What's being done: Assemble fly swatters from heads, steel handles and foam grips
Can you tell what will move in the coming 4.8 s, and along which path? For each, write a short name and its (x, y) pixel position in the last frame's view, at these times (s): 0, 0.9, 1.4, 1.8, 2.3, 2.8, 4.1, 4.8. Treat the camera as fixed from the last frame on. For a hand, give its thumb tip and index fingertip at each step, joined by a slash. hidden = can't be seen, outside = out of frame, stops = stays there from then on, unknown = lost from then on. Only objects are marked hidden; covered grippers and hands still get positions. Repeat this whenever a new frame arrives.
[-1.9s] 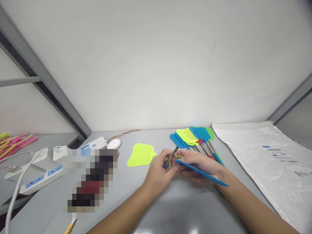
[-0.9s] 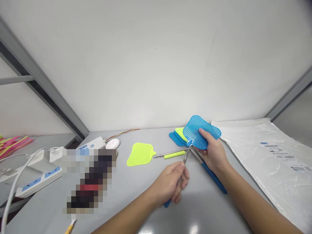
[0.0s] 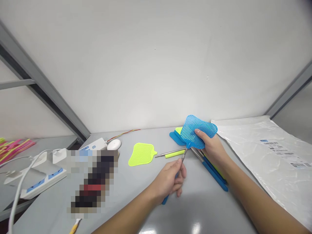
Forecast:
blue mesh swatter head: (198, 131) (194, 134) (194, 134) (195, 135) (187, 128) (149, 121) (149, 129) (141, 127)
steel handle with blue grip: (175, 178) (171, 181) (172, 181) (173, 184) (173, 179) (169, 166) (169, 182) (172, 187)
left hand: (180, 158)/(185, 175) (179, 157)/(179, 174) (181, 159)/(181, 176) (181, 159)/(181, 177) (176, 153)/(180, 171) (158, 147)/(172, 147) (153, 140)/(161, 148) (150, 137)/(155, 142)
right hand: (196, 130)/(197, 133) (190, 134)/(193, 139) unknown

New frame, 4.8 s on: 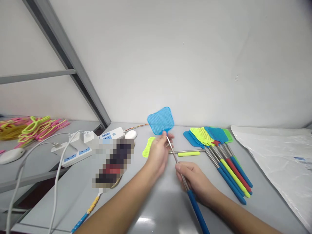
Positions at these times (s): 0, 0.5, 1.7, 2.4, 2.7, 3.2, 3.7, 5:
blue mesh swatter head: (161, 121) (177, 115) (149, 94) (135, 86) (127, 79) (115, 62) (44, 15) hidden
steel handle with blue grip: (186, 185) (182, 186) (184, 165) (180, 168) (175, 159) (172, 157) (189, 168) (196, 154)
left hand: (168, 132)/(172, 138) (179, 142)/(187, 153) (175, 139)/(179, 150) (171, 140)/(181, 151) (171, 140)/(176, 155) (161, 127)/(166, 143) (143, 108)/(154, 127) (139, 102)/(155, 122)
right hand: (177, 163)/(182, 180) (177, 163)/(178, 181) (179, 159)/(186, 174) (178, 167)/(186, 184) (177, 165)/(185, 181) (175, 165)/(183, 182) (213, 200)/(231, 220) outside/(296, 228)

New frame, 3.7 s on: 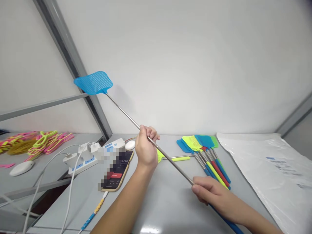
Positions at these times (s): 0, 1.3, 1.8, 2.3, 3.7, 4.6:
blue mesh swatter head: (94, 83) (54, 83) (80, 108) (82, 98) (154, 83) (153, 114)
steel handle with blue grip: (173, 163) (184, 159) (175, 164) (170, 156) (206, 163) (212, 182)
left hand: (142, 124)/(149, 136) (139, 122)/(149, 133) (184, 162)/(189, 169) (188, 161)/(188, 174) (197, 145)/(206, 159) (158, 119)/(166, 119)
right hand: (191, 186)/(204, 200) (265, 211)/(256, 208) (244, 207)/(237, 204) (243, 209)/(236, 206) (228, 203)/(229, 214) (223, 206)/(220, 211)

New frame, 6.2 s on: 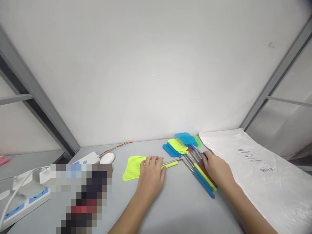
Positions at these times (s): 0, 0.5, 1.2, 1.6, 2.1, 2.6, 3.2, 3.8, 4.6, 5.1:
telescopic steel handle: (169, 162) (169, 162) (162, 172) (163, 170) (153, 158) (149, 167) (153, 168) (158, 169) (167, 163) (170, 162)
neon yellow foam grip: (170, 165) (170, 165) (168, 172) (172, 167) (179, 161) (173, 175) (172, 177) (170, 179) (169, 174) (167, 173)
left hand: (164, 166)/(165, 159) (163, 168)/(163, 166) (168, 175)/(161, 169) (162, 174)/(159, 171) (140, 148)/(141, 152) (126, 147)/(129, 152) (140, 152)/(140, 154) (151, 158)/(160, 163) (169, 156)/(173, 162) (173, 160)/(177, 167)
right hand: (203, 155)/(204, 160) (196, 159)/(197, 157) (171, 172)/(171, 171) (172, 168)/(173, 168) (174, 162)/(175, 159) (167, 172)/(169, 177) (166, 173)/(169, 179) (164, 175)/(163, 182) (165, 173)/(165, 178) (168, 173)/(162, 172)

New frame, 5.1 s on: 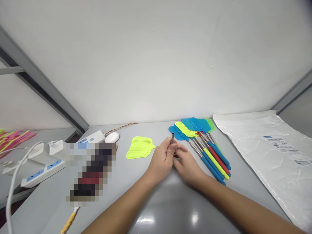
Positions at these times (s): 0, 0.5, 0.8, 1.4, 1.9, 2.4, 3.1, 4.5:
neon yellow mesh swatter head: (140, 148) (140, 148) (140, 148) (140, 148) (140, 148) (140, 151) (131, 155) (133, 155)
telescopic steel handle: (172, 145) (162, 145) (151, 144) (155, 143) (175, 145) (172, 150) (167, 159) (167, 159)
neon yellow foam grip: (169, 156) (168, 156) (161, 152) (165, 152) (179, 154) (180, 155) (176, 161) (177, 162)
left hand: (177, 143)/(181, 151) (164, 140)/(168, 145) (142, 134)/(149, 139) (150, 133)/(157, 139) (163, 140)/(167, 144) (149, 137)/(146, 140) (137, 129)/(139, 141) (138, 131)/(140, 140)
right hand: (170, 155)/(164, 154) (165, 159)/(163, 160) (164, 160)/(174, 167) (166, 158)/(173, 165) (172, 149)/(170, 149) (172, 151)/(173, 151) (169, 161)/(175, 166) (167, 159)/(175, 167)

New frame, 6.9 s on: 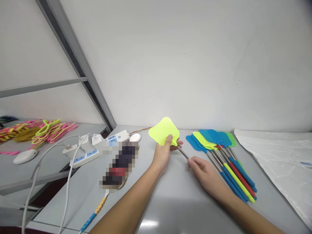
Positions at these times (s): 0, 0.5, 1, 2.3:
neon yellow mesh swatter head: (164, 132) (165, 130) (167, 133) (148, 119)
telescopic steel handle: (190, 161) (189, 159) (187, 163) (181, 166)
neon yellow foam grip: (195, 168) (196, 169) (197, 179) (199, 195)
left hand: (172, 135)/(177, 136) (177, 138)/(185, 142) (175, 138)/(183, 148) (165, 132)/(169, 142)
right hand: (190, 160)/(191, 170) (189, 160)/(189, 168) (185, 164)/(195, 174) (184, 179)/(193, 187)

